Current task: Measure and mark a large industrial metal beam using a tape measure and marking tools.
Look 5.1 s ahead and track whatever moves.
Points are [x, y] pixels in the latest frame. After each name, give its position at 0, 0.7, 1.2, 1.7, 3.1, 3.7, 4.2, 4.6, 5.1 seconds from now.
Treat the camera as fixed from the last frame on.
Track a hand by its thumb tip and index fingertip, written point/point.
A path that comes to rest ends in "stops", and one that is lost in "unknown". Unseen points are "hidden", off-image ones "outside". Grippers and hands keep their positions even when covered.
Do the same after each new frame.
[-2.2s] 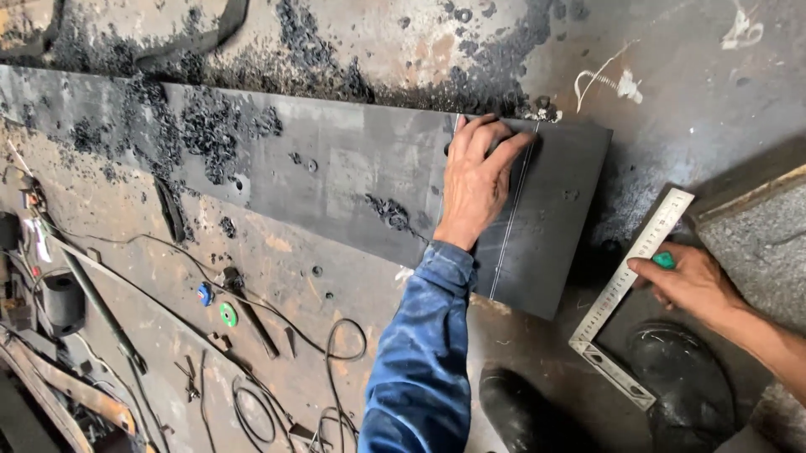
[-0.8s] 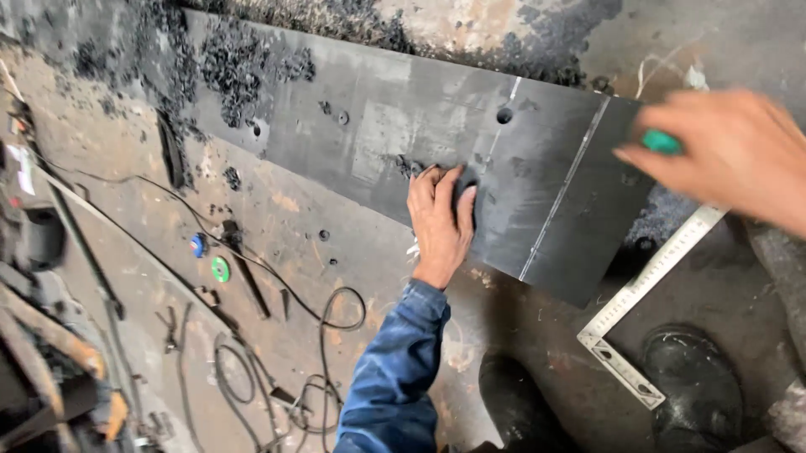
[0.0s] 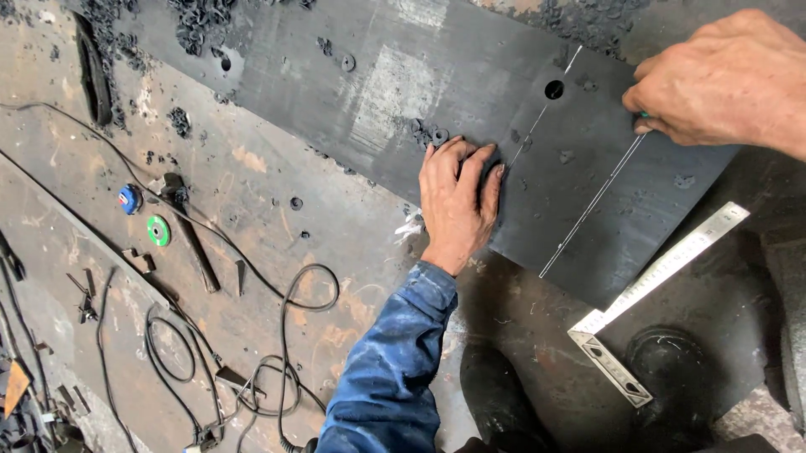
green paint marker: [642, 117] [641, 119] [650, 112] [667, 97] hidden hidden [655, 115] [655, 119] [616, 163]
right hand: [649, 131]/[657, 111] [659, 124]/[660, 100] [663, 119]/[664, 100] [675, 101]/[675, 79] [667, 123]/[657, 117] [680, 133]/[649, 112] [683, 122]/[659, 101] [691, 124]/[660, 101] [624, 167]/[625, 149]

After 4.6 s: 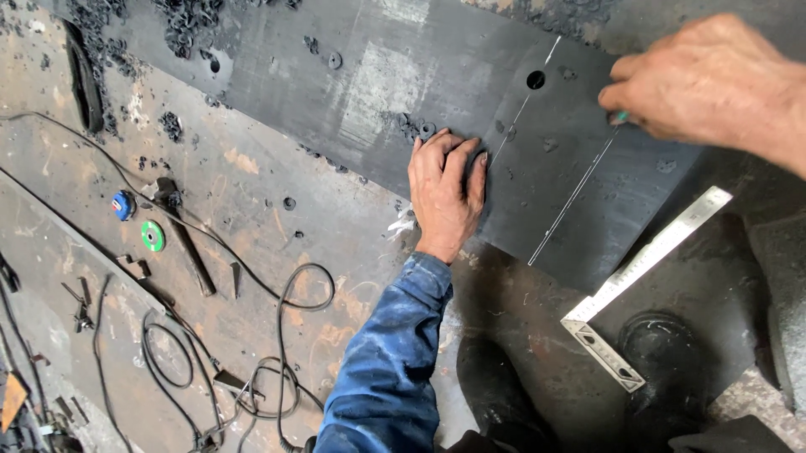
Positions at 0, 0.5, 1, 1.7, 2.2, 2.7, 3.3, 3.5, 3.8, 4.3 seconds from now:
green paint marker: [621, 117] [585, 161] [591, 154] [599, 145] [599, 148] [576, 177] [583, 176] [583, 172] [574, 179] [582, 169]
right hand: [654, 121]/[625, 99] [592, 164]/[594, 147] [605, 157]/[603, 150] [617, 144]/[605, 133] [612, 149]/[610, 131] [582, 187]/[585, 165] [599, 172]/[597, 161] stops

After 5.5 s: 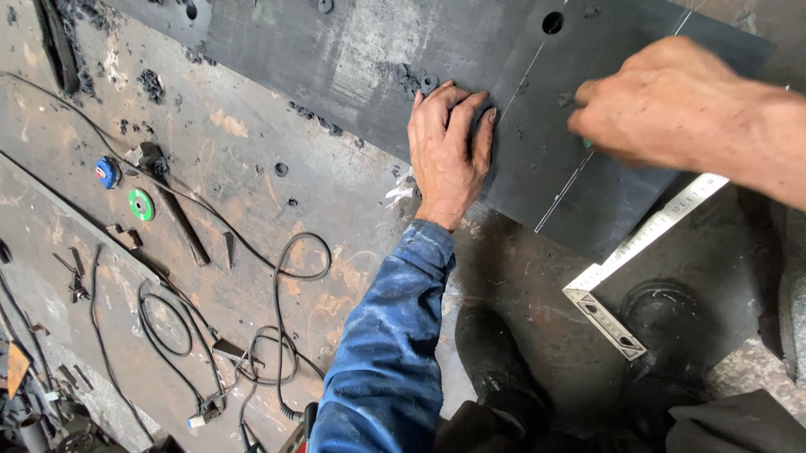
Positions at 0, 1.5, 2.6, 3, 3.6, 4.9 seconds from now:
green paint marker: [588, 142] [759, 187] [736, 195] [728, 193] [717, 195] [706, 201]
left hand: [492, 115]/[482, 96] [578, 137]/[572, 123] [567, 176]/[556, 172] [551, 193]/[541, 189] [536, 212]/[528, 209] [532, 221]/[523, 221]
right hand: [611, 135]/[601, 119] [707, 188]/[702, 193] [690, 190]/[688, 195] [685, 190]/[682, 197] [675, 192]/[676, 198] [667, 197]/[672, 205]

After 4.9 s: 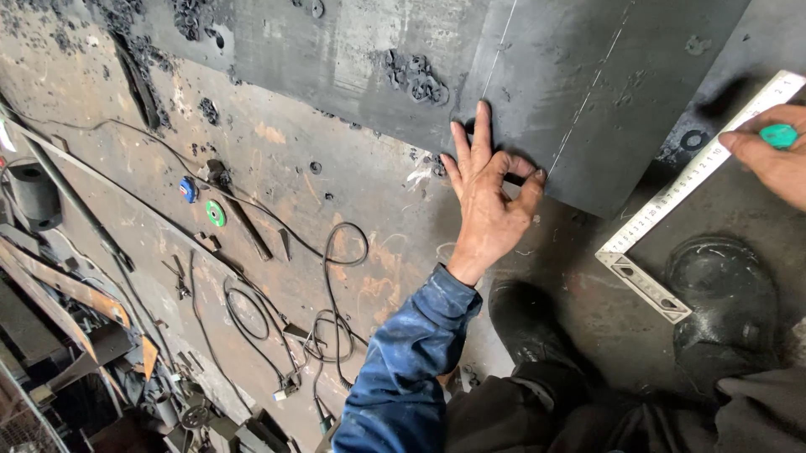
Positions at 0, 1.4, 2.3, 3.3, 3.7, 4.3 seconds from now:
metal try square: [680, 185] [690, 178] [683, 180] [667, 142] [625, 78] [623, 81]
green paint marker: [777, 135] [779, 138] hidden [660, 256] outside outside
left hand: [537, 181]/[527, 182] [535, 186]/[532, 204] [534, 193]/[539, 197] [604, 236]/[612, 220] [552, 196]/[568, 192] [555, 202]/[569, 206]
right hand: [725, 138]/[734, 146] [728, 144]/[734, 150] [631, 292]/[662, 276] [627, 266]/[653, 232] outside outside

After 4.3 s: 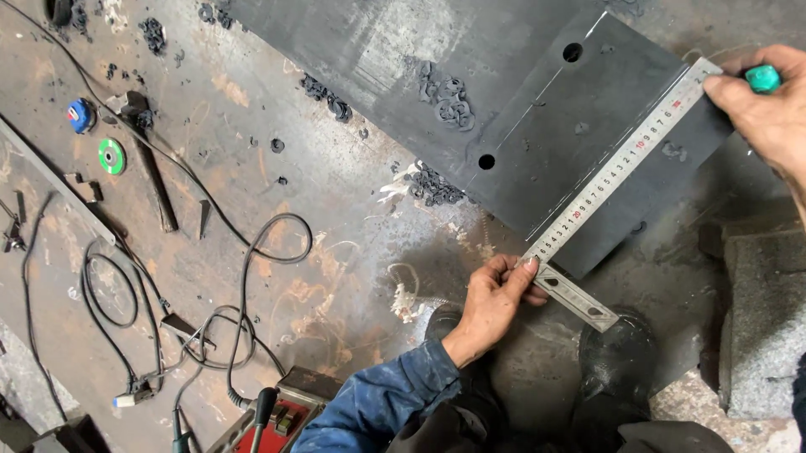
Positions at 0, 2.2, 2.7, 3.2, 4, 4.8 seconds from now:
metal try square: [607, 177] [599, 183] [560, 226] [607, 179] [598, 182] [583, 198]
green paint marker: [761, 78] hidden [583, 206] [568, 231] [553, 232] [625, 166]
left hand: [532, 261]/[537, 266] [546, 258]/[544, 255] stops

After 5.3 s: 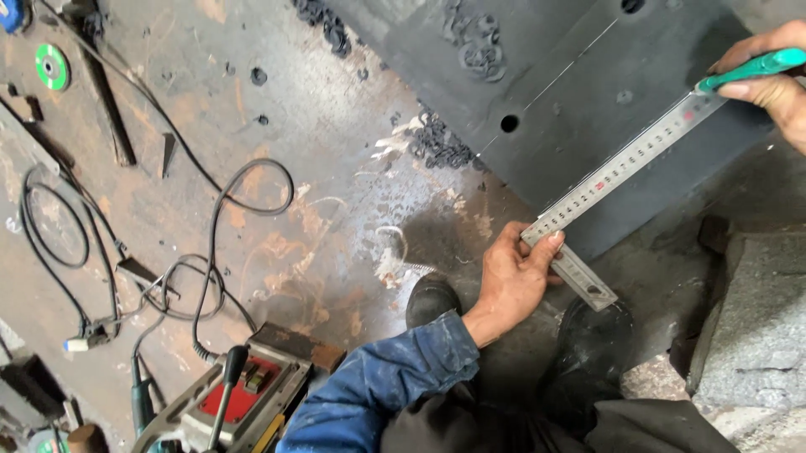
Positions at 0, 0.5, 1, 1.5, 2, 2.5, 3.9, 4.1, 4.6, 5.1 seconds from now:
metal try square: [623, 165] [629, 154] [697, 253] [358, 70] [295, 129] [331, 137] [341, 148] stops
green paint marker: [752, 70] [716, 136] [688, 188] [665, 231] [682, 240] [677, 254] [775, 226] [726, 238] [763, 225] [757, 144]
left hand: [560, 236]/[547, 236] [551, 237]/[542, 238] [575, 286]/[569, 273] [347, 163]/[374, 151] [306, 178]/[322, 165] [343, 172]/[360, 173] [377, 178]/[383, 182] stops

